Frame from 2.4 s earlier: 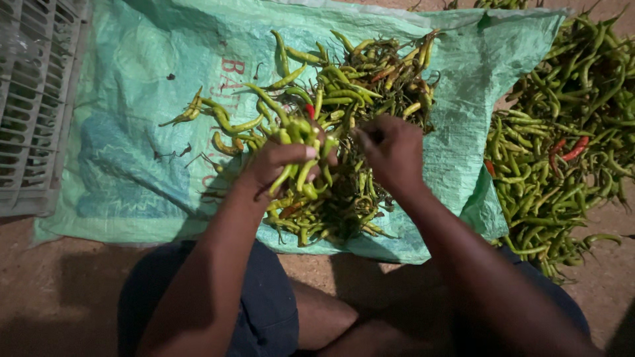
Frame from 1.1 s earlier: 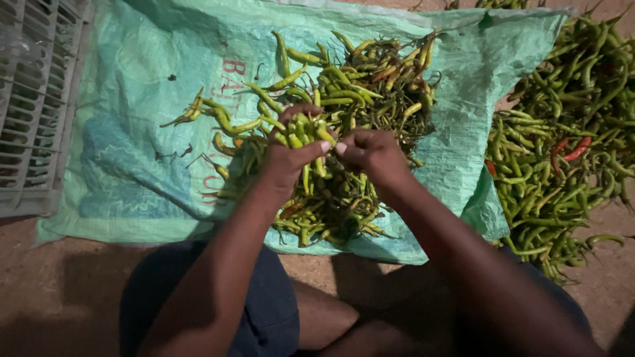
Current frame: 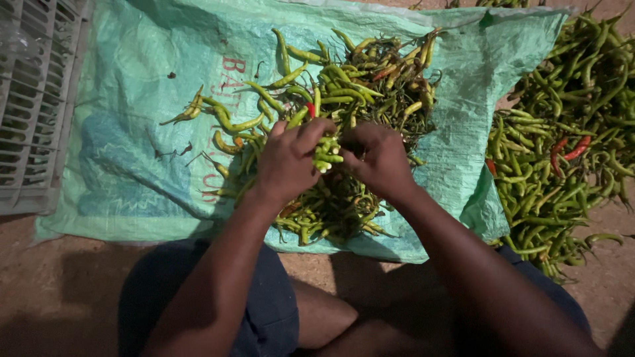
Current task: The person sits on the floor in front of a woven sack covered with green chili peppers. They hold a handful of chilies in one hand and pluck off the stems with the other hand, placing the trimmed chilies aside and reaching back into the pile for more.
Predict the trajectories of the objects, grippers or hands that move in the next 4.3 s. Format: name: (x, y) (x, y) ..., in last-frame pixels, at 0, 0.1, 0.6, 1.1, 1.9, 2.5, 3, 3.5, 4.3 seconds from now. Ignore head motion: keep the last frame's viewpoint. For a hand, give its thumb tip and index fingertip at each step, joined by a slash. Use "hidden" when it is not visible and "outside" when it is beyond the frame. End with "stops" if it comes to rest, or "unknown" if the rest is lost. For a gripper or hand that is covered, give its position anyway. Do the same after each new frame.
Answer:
bunch of green chilies: (323, 154) (325, 155) (307, 137) (280, 127) (296, 147) (319, 172) (322, 172) (294, 143) (259, 118)
curved green chili: hidden hidden hidden hidden (342, 110) (334, 160) hidden hidden hidden
left hand: (327, 154)/(331, 129) (331, 154)/(331, 130) (324, 140)/(314, 115) (288, 119)/(281, 91) (314, 147)/(334, 124) (323, 189)/(348, 151) (330, 189)/(327, 166) (312, 150)/(324, 130) (263, 110)/(266, 85)
right hand: (343, 154)/(346, 144) (348, 155)/(348, 150) (384, 118)/(378, 122) (364, 154)/(359, 146) (361, 128)/(368, 130) (349, 146)/(338, 146) (360, 152)/(360, 154) (365, 124)/(376, 137) (325, 187)/(322, 174)

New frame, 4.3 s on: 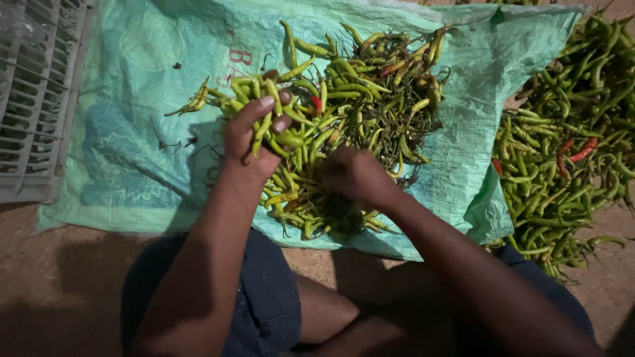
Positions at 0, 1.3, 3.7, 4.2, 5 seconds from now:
bunch of green chilies: (264, 111) (306, 142) hidden hidden hidden
left hand: (268, 103)/(272, 78) (318, 148)/(338, 119) (155, 40)/(136, 38) (250, 91)/(242, 80) (294, 82)/(305, 55)
right hand: (328, 182)/(325, 170) (356, 130)/(359, 140) (349, 136)/(356, 144) (344, 141)/(352, 143) (337, 149)/(346, 149)

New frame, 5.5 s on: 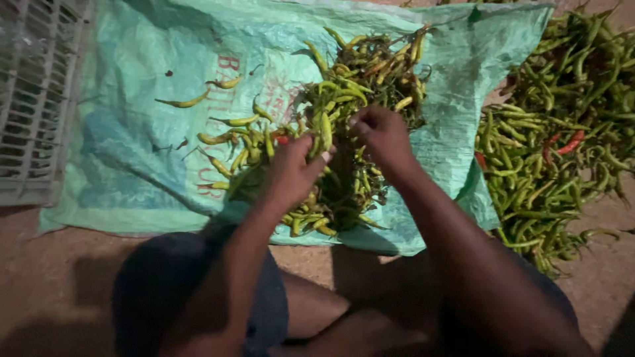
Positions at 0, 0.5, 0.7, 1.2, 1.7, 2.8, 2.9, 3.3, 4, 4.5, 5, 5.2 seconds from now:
bunch of green chilies: (320, 137) (330, 161) (314, 146) (323, 158) (330, 161) (335, 170) (331, 171) (329, 167) (318, 132) (304, 140) (320, 165) (320, 165)
left hand: (328, 157)/(327, 147) (338, 171)/(338, 164) (323, 153)/(326, 148) (333, 163)/(328, 168) (338, 168)/(337, 178) (338, 169)/(337, 183) (338, 170)/(334, 184) (327, 176)/(321, 187) (323, 141)/(328, 131) (319, 142)/(313, 142) (333, 160)/(333, 165) (334, 163)/(330, 172)
right hand: (352, 123)/(352, 126) (348, 127)/(346, 139) (342, 134)/(345, 148) (346, 134)/(356, 134) (339, 145)/(343, 146) (343, 146)/(334, 144) (339, 156)/(334, 155) (344, 164)/(341, 155) (359, 132)/(359, 128) (351, 149)/(349, 149) (346, 142)/(347, 146) (346, 152)/(345, 150)

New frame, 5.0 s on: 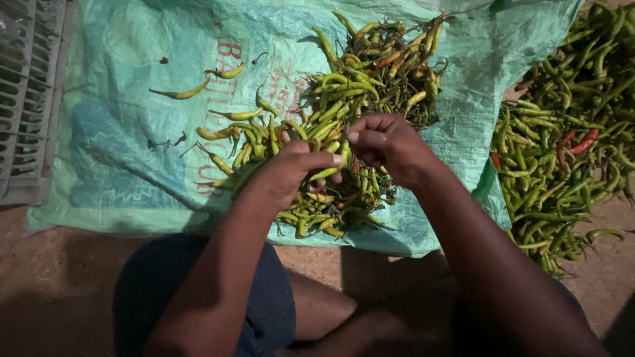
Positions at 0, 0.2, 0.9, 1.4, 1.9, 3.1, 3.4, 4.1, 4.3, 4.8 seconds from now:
bunch of green chilies: (326, 161) (326, 161) (290, 135) (291, 133) (312, 144) (308, 144) (307, 133) (310, 132) (301, 132) (309, 138)
small cluster of green chilies with stems: hidden hidden hidden hidden hidden (367, 136) (366, 136) (365, 129) (361, 110) (351, 125)
left hand: (341, 156)/(339, 161) (341, 160)/(335, 168) (295, 124)/(305, 122) (293, 136)/(288, 128) (314, 151)/(314, 131) (329, 131)/(342, 130) (323, 131)/(329, 120) (318, 121)/(323, 124) (314, 119)/(318, 117) (320, 123)/(323, 117)
right hand: (354, 137)/(355, 141) (354, 148)/(353, 146) (361, 133)/(364, 131) (342, 171)/(321, 124) (339, 172)/(319, 125) (365, 118)/(366, 122) (369, 114)/(369, 122) (373, 107)/(371, 120) (386, 92)/(387, 101) (346, 135)/(350, 129)

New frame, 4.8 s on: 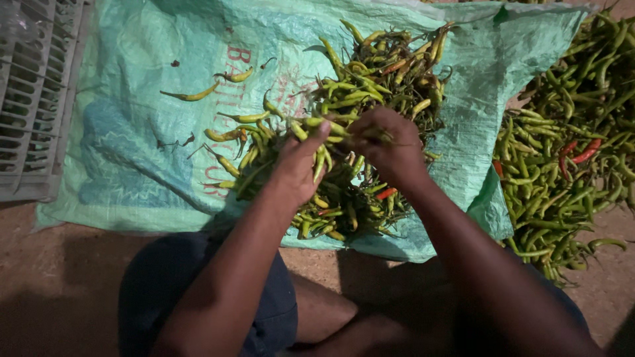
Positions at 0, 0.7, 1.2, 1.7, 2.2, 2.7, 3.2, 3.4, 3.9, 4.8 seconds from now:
bunch of green chilies: (314, 142) (328, 154) (326, 145) (329, 138) (326, 133) (333, 139) (336, 143) stops
small cluster of green chilies with stems: (355, 130) (382, 119) (386, 110) hidden hidden hidden hidden hidden hidden hidden
left hand: (325, 127)/(328, 122) (353, 161)/(349, 153) (346, 145)/(340, 136) (339, 141)/(337, 132) (341, 147)/(326, 130) (344, 152)/(326, 126) (350, 158)/(338, 143) stops
right hand: (351, 140)/(355, 134) (364, 133)/(362, 122) (370, 116)/(368, 114) (347, 144)/(351, 136) (362, 127)/(361, 123) (376, 119)/(381, 124) (366, 134)/(365, 138) (366, 140)/(374, 140) (361, 134)/(357, 130) (366, 137)/(356, 126)

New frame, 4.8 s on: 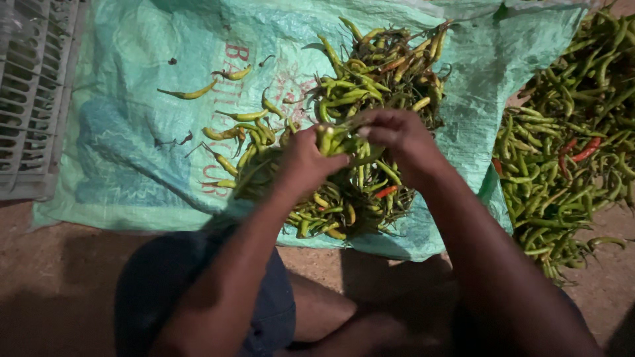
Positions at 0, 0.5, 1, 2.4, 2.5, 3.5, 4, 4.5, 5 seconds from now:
bunch of green chilies: (336, 142) (341, 148) (341, 150) (328, 142) (319, 142) (316, 142) (324, 155) (318, 151) (309, 148)
slender green chili: hidden hidden hidden hidden hidden (357, 103) (342, 158) hidden hidden
left hand: (348, 158)/(338, 140) (347, 161)/(340, 141) (343, 166)/(339, 138) (342, 148)/(343, 121) (338, 140)/(340, 116) (300, 110)/(324, 103) (340, 142)/(346, 143) (341, 147)/(340, 145) (321, 131)/(327, 128)
right hand: (365, 135)/(355, 125) (358, 127)/(356, 129) (371, 123)/(373, 122) (353, 129)/(356, 130) (368, 120)/(369, 123) (377, 115)/(374, 115) (361, 131)/(365, 130) (372, 137)/(377, 136) (369, 163)/(372, 156)

